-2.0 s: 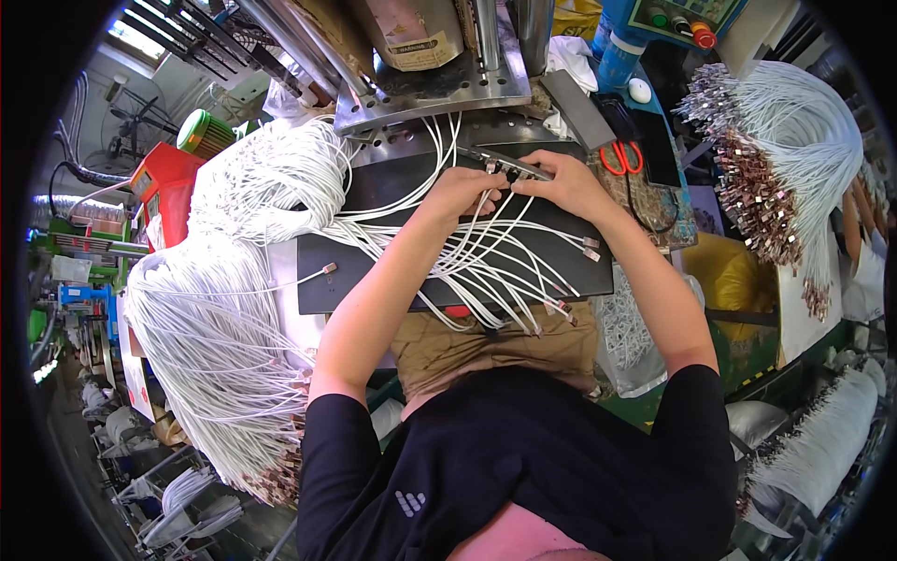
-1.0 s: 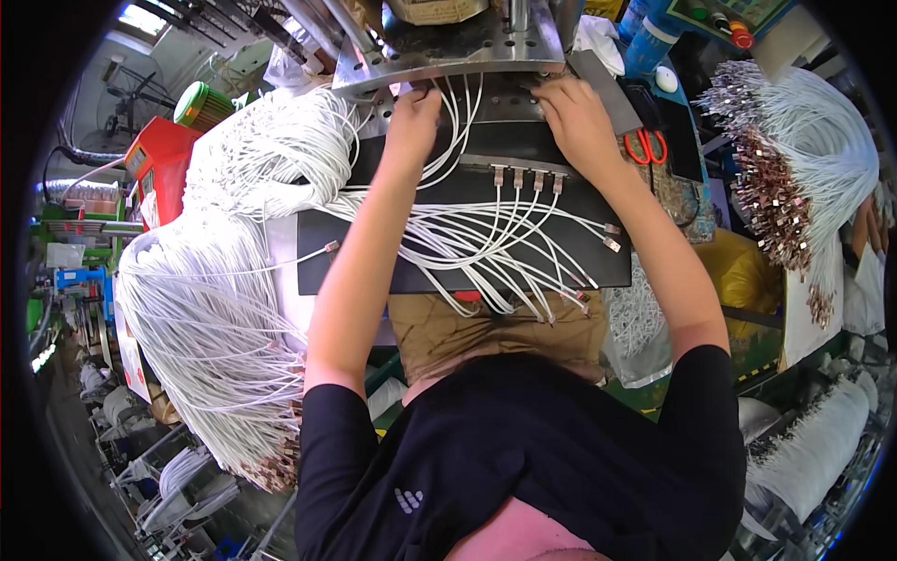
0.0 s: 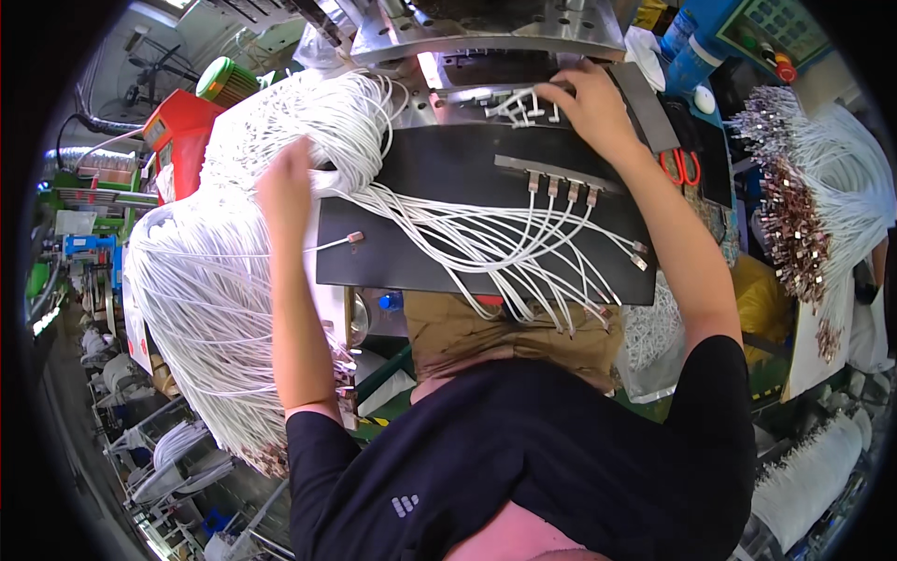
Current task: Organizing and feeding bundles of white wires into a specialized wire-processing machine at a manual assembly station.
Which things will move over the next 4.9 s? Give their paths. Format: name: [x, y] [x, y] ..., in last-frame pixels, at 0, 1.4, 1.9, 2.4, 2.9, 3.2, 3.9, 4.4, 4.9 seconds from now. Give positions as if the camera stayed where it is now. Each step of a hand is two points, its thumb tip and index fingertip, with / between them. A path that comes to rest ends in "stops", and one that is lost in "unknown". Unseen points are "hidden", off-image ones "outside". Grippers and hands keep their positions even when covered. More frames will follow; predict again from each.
metal connector jig bar: [491, 95] hidden hidden [554, 133] stops
loose bundle of white cables: [498, 243] [498, 243] [498, 243] [498, 243] [498, 243] [498, 243] [505, 233] [525, 210] [502, 197]
set of four white cables: [555, 216] [493, 120] [493, 113] stops
white plastic molding runner: [521, 107] [547, 141] [547, 141] [547, 141] [547, 141] [547, 141] [538, 144] hidden hidden
left hand: [303, 143]/[310, 157] [488, 70]/[481, 52] [479, 70]/[475, 45] [400, 287]/[416, 293] [408, 294]/[417, 298] [406, 292]/[416, 298] [535, 250]/[538, 202] [579, 226]/[573, 208] [430, 199]/[421, 194]
right hand: [546, 91]/[549, 75] [510, 72]/[517, 48] [519, 69]/[527, 54] [609, 321]/[609, 321] [619, 328]/[626, 328] [616, 329]/[622, 332] [572, 173]/[567, 158] [698, 301]/[708, 282] [586, 196]/[581, 169]

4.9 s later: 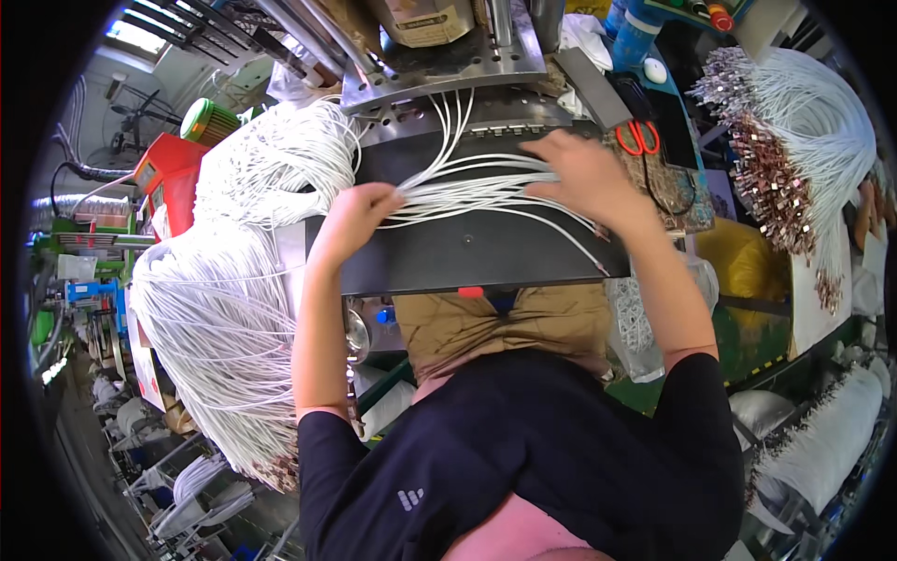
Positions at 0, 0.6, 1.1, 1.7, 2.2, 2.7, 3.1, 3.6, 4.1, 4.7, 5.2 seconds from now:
metal connector jig bar: [507, 130] [507, 130] [507, 130] [507, 130] [501, 125] [515, 122] [513, 125] [513, 127] [531, 125] [525, 137] [525, 140]
loose bundle of white cables: [469, 196] [502, 216] stops
set of four white cables: hidden [484, 148] [482, 184] [519, 208] [483, 168] [505, 175] [511, 177] [510, 178] [514, 179] [515, 186] [515, 187]
left hand: [399, 207]/[392, 204] [440, 168]/[433, 171] [468, 185]/[458, 192] [528, 213]/[540, 227] [486, 136]/[499, 141] [526, 164]/[521, 170] [534, 174]/[527, 179] [525, 163]/[524, 173] [509, 155]/[513, 165] [513, 155]/[518, 167] [501, 163]/[499, 176]
right hand: [543, 180]/[534, 156] [561, 158]/[552, 128] [540, 170]/[519, 152] [532, 148]/[521, 143] [539, 131]/[533, 109] [548, 129]/[528, 131] [548, 134]/[526, 133] [543, 148]/[534, 140] [544, 149]/[545, 138] [534, 161]/[539, 146] [539, 167]/[539, 150]

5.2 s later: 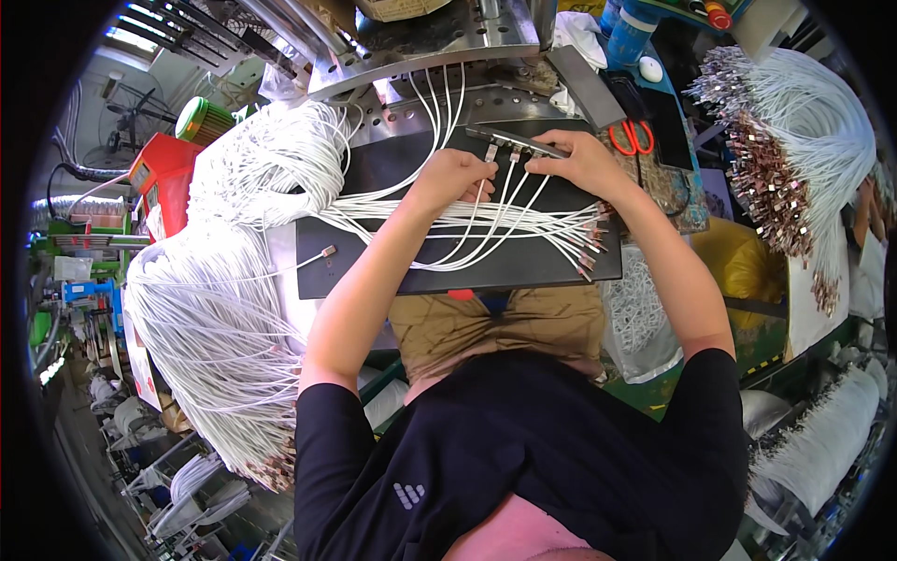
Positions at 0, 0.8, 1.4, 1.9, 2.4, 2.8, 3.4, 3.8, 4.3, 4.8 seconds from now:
metal connector jig bar: [519, 142] [494, 168] [494, 168] [496, 167] hidden hidden hidden hidden hidden hidden
set of four white cables: [442, 105] [422, 107] hidden hidden hidden hidden hidden hidden hidden hidden
set of four white cables: [507, 189] [505, 208] [505, 208] [507, 199] [442, 106] [453, 112] [450, 121] [434, 122] stops
left hand: [495, 164]/[492, 177] [427, 108]/[419, 107] [254, 128]/[269, 122] [527, 240]/[521, 219] [477, 128]/[459, 136] [436, 91]/[434, 85] [427, 79]/[419, 55] [401, 293]/[420, 313] [390, 291]/[414, 293] [384, 298]/[403, 300]
right hand: [532, 168]/[533, 151] [505, 102]/[513, 85] [475, 5]/outside [549, 155]/[542, 138] [489, 32]/[491, 20] [465, 56]/[466, 36] [460, 75]/[471, 62] [633, 289]/[630, 295] [586, 281]/[583, 285] [575, 284]/[568, 299]

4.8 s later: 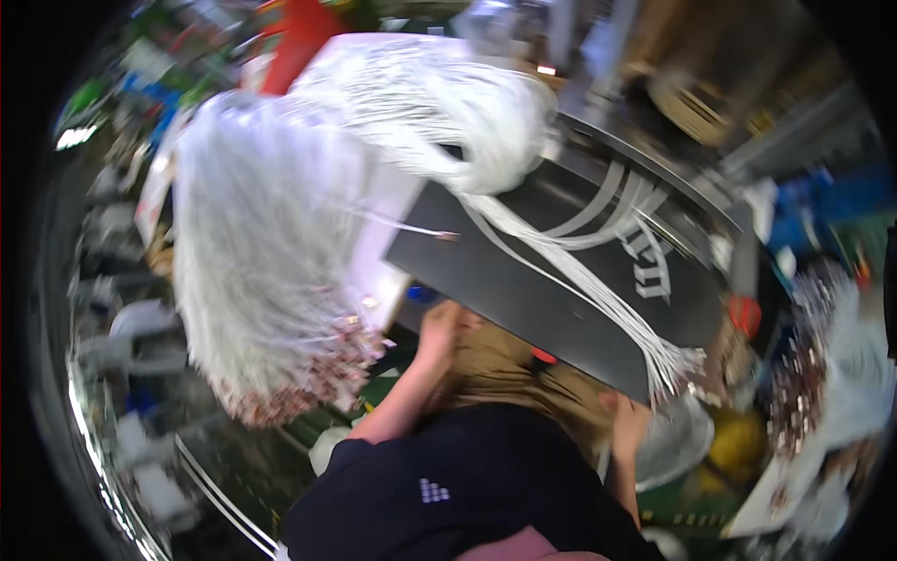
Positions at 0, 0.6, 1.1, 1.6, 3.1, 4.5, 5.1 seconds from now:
loose bundle of white cables: [572, 266] [584, 285] [618, 308] [612, 316] stops
set of four white cables: hidden hidden hidden [663, 266] [651, 290] [657, 300] [661, 302]
white plastic molding runner: [646, 258] [670, 347] hidden hidden hidden hidden hidden
left hand: [457, 301]/[471, 312] [499, 223]/[521, 209] [637, 321]/[635, 312] [582, 202]/[572, 206] [655, 276]/[648, 275] [665, 272]/[654, 280] [665, 272]/[661, 276]
right hand: [621, 391]/[606, 398] [700, 366]/[685, 369] [656, 378]/[696, 351] [660, 307]/[664, 283] [677, 269]/[680, 239] [677, 274]/[674, 254] [672, 280]/[676, 258]

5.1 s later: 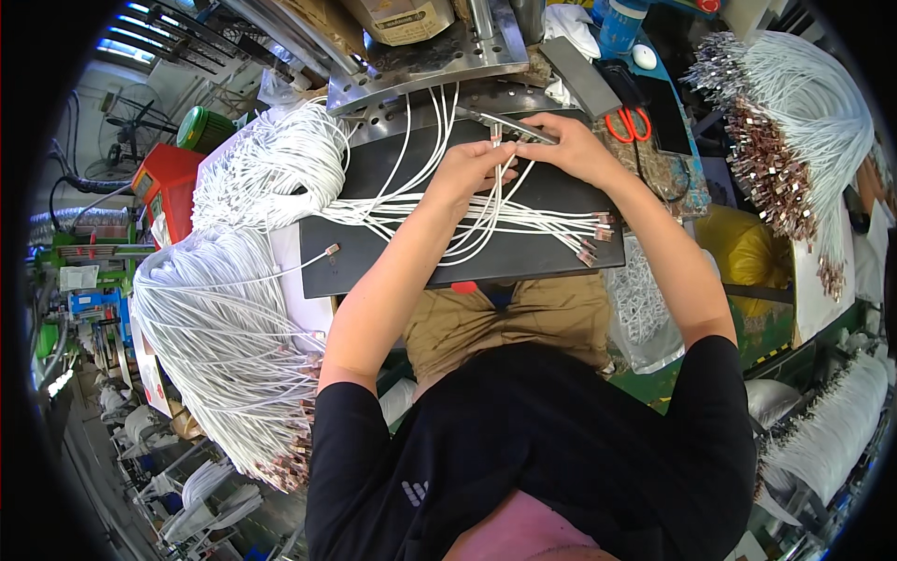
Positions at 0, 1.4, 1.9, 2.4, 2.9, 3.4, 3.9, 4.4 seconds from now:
metal connector jig bar: [510, 125] [522, 132] [515, 128] [514, 149] [505, 153] [505, 153] [479, 131] hidden
metal connector jig bar: hidden hidden hidden hidden hidden [471, 106] [492, 119] [492, 119]
set of four white cables: [435, 119] [435, 119] [435, 119] [435, 119] [389, 97] hidden hidden hidden
set of four white cables: [499, 171] [508, 175] [504, 172] [513, 189] [506, 193] [506, 193] [488, 171] [432, 79]
left hand: [511, 147]/[515, 154] [499, 147]/[507, 168] [497, 145]/[509, 167] [489, 160]/[477, 178] [432, 101]/[445, 115] [306, 168]/[308, 170] [514, 211]/[503, 203] [458, 91]/[451, 99]
right hand: [524, 149]/[522, 130] [540, 160]/[536, 144] [534, 157]/[530, 139] [537, 143]/[533, 124] [459, 18]/[466, 9] [503, 101]/[509, 87] [535, 127]/[530, 117] [467, 14]/[468, 12]

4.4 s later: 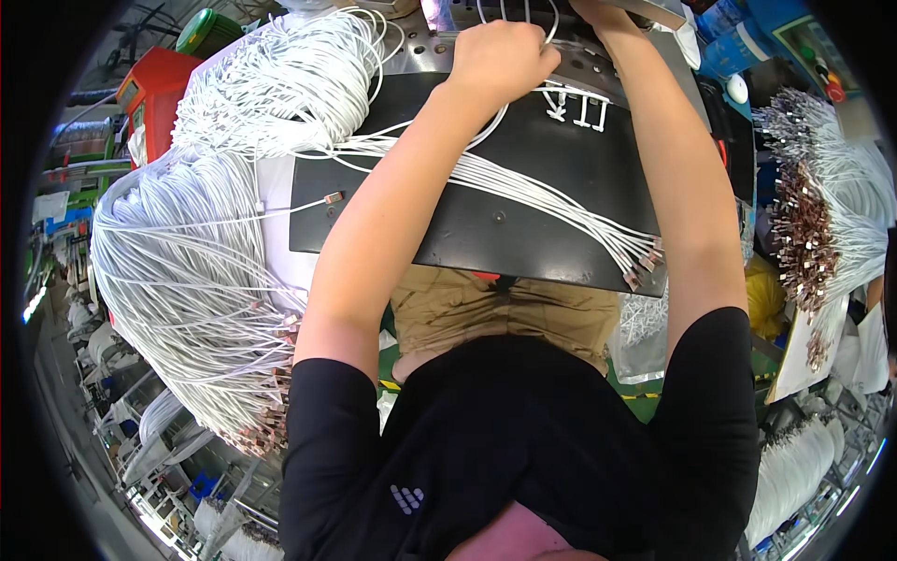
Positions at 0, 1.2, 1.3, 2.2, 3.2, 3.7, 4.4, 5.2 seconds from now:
loose bundle of white cables: [512, 185] [512, 185] [512, 185] [512, 185] [530, 168] [538, 186] stops
set of four white cables: [516, 21] [516, 61] stops
set of four white cables: hidden hidden hidden hidden hidden [549, 145] [539, 145] [525, 141]
left hand: [540, 45]/[527, 50] [423, 288]/[446, 305] [404, 267]/[427, 278] [360, 250]/[377, 246] [411, 111]/[412, 109] [521, 145]/[514, 131] [512, 144]/[504, 129] [550, 108]/[561, 117]
right hand: outside [726, 269]/[713, 273] [624, 300]/[622, 298] [581, 288]/[577, 278] [696, 302]/[691, 302] [608, 183]/[610, 151] [588, 163]/[590, 154] [599, 111]/[600, 82]

